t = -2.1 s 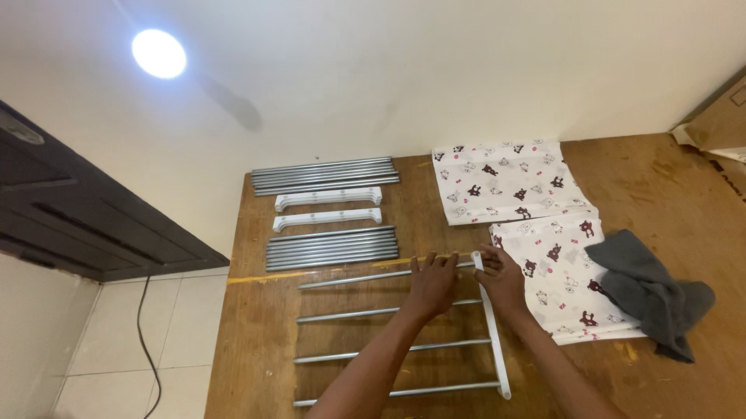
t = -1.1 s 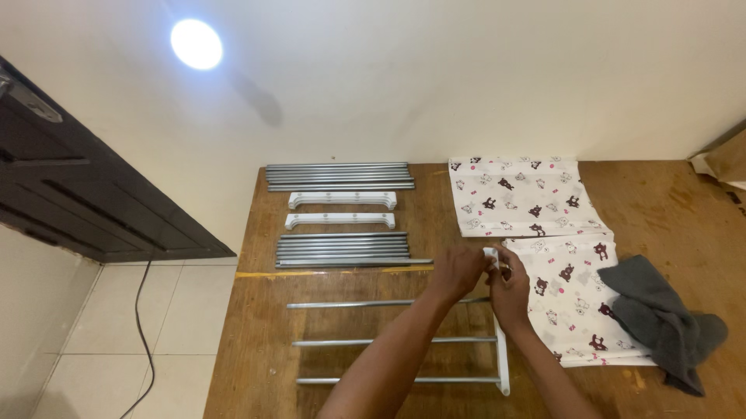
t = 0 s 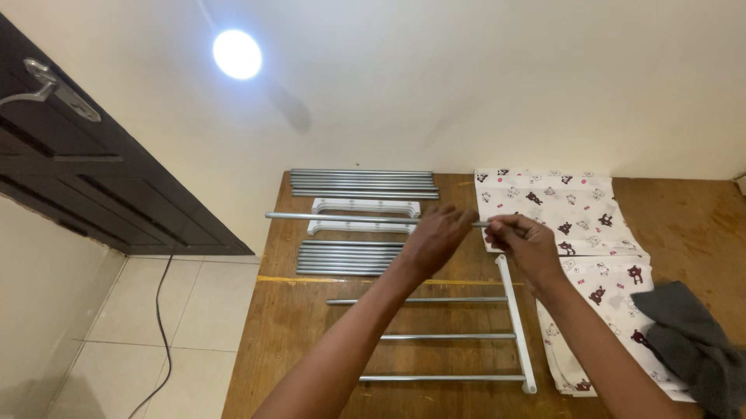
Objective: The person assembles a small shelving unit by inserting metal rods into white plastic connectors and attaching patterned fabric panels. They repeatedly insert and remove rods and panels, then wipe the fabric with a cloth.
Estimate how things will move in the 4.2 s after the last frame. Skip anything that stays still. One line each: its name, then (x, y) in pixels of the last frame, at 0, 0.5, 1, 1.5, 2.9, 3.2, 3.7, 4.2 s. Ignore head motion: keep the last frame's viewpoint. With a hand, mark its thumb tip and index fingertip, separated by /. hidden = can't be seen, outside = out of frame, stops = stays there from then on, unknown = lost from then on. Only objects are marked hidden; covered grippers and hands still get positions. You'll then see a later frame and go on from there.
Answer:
silver metal rod: (378, 220) (395, 198) (368, 186) (363, 198) stops
silver metal rod: (417, 300) (417, 300) (417, 300) (417, 300) (410, 256) (405, 256) (391, 256) (377, 226)
white plastic connector bar: (515, 324) (515, 324) (515, 324) (515, 324) (532, 291) (536, 287) (519, 299) (514, 307)
left hand: (457, 227)/(465, 224) (317, 212)/(310, 193) (291, 182)/(287, 179) (288, 186)/(289, 189) (517, 268)/(516, 266) (517, 264)/(508, 268) (484, 244)/(480, 241) (464, 235)/(469, 235)
right hand: (503, 222)/(496, 219) (496, 188)/(491, 189) (449, 188)/(448, 187) (458, 197)/(459, 194) (533, 263)/(529, 258) (536, 260)/(531, 254) (519, 272)/(516, 271) (498, 234)/(486, 237)

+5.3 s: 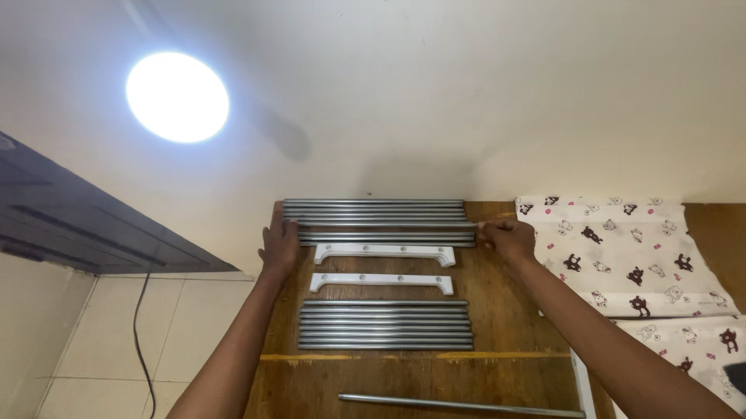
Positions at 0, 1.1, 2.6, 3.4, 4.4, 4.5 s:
silver metal rod: (462, 405) (456, 410) (422, 358) (395, 247) (377, 224) (377, 224)
white plastic connector bar: (584, 388) (576, 392) (570, 360) (580, 371) stops
left hand: (294, 222)/(280, 211) outside/(458, 406) (508, 374)/(526, 370) (329, 255)/(311, 236) (305, 229)/(283, 212) (313, 248)/(292, 228)
right hand: (481, 225)/(483, 226) (566, 392)/(568, 391) (572, 350)/(574, 344) (519, 246)/(524, 244) (523, 255)/(525, 232) (550, 278)/(551, 255)

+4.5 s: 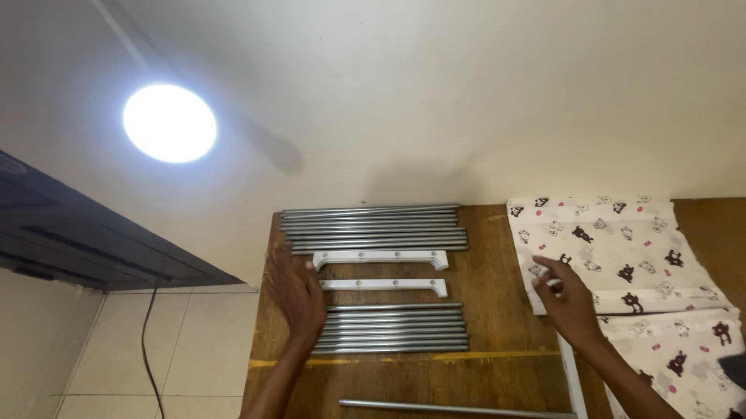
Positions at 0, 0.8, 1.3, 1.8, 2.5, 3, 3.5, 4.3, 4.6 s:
silver metal rod: (455, 410) (448, 390) (441, 385) (406, 367) (413, 313) (381, 243) (375, 220) (379, 227) (370, 235)
white plastic connector bar: (571, 375) (582, 345) (630, 341) (550, 336) (530, 352) (530, 352) (530, 352) (530, 352) (535, 346)
left hand: (308, 264)/(288, 245) outside outside (530, 409)/(546, 392) (462, 328)/(473, 320) (289, 260)/(278, 245) (291, 230)/(288, 220) (300, 224)/(291, 217) (312, 255)/(299, 235)
right hand: (536, 283)/(536, 262) (602, 394)/(591, 384) outside/(644, 397) (560, 382)/(562, 373) (576, 320)/(564, 316) (489, 232)/(494, 234) (465, 216)/(462, 214) (460, 216)/(463, 206) (518, 280)/(526, 270)

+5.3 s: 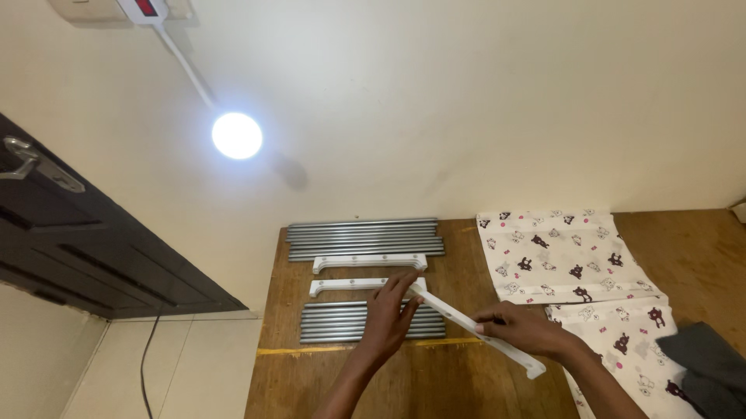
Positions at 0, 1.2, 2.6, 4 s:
white plastic connector bar: (476, 328) (369, 280) outside hidden
left hand: (421, 298)/(417, 269) (316, 282)/(301, 274) outside unknown
right hand: (477, 327)/(473, 326) (430, 285)/(433, 280) outside/(364, 386) outside

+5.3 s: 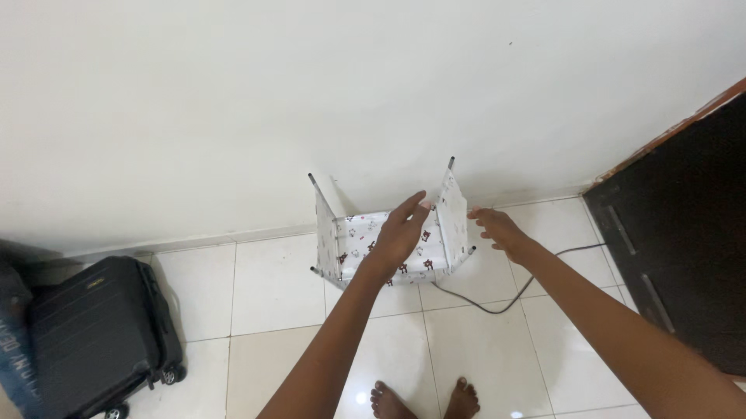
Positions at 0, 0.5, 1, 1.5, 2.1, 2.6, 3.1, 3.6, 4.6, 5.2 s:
bear-patterned fabric panel: (452, 215) (446, 214) (437, 206) (443, 188) (487, 153) (568, 149) outside outside outside hidden
left hand: (427, 201)/(422, 190) (425, 207)/(421, 203) (443, 232)/(430, 222) (452, 226)/(434, 210) (496, 204)/(485, 158) (530, 200)/(548, 106) (630, 159)/(648, 143) (702, 232)/(675, 214) outside unknown
right hand: (475, 209)/(469, 217) (452, 204)/(448, 211) (446, 201)/(444, 206) (455, 171)/(452, 181) (559, 117)/(534, 117) (661, 129)/(638, 117) outside outside outside unknown

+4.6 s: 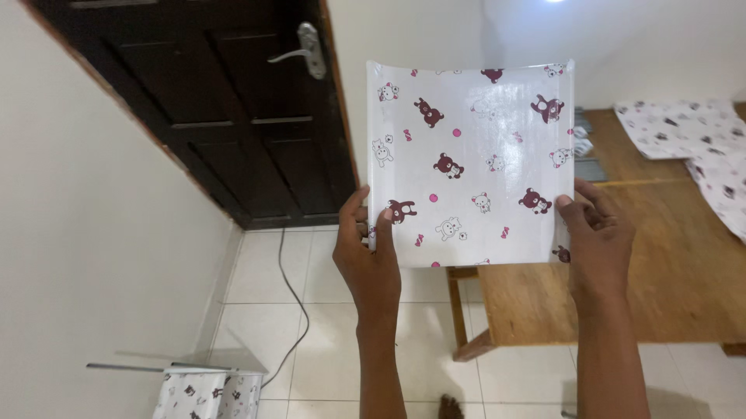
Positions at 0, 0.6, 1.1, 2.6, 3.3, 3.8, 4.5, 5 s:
bear-patterned fabric panel: (470, 166) (708, 178) outside (745, 195) outside outside stops
left hand: (389, 208)/(369, 187) (625, 196)/(611, 159) (708, 177)/(700, 164) (711, 155)/(711, 150) (714, 160)/(711, 157) (731, 214)/(740, 191) (735, 244)/(737, 206) outside
right hand: (559, 200)/(567, 181) outside outside outside outside outside outside outside

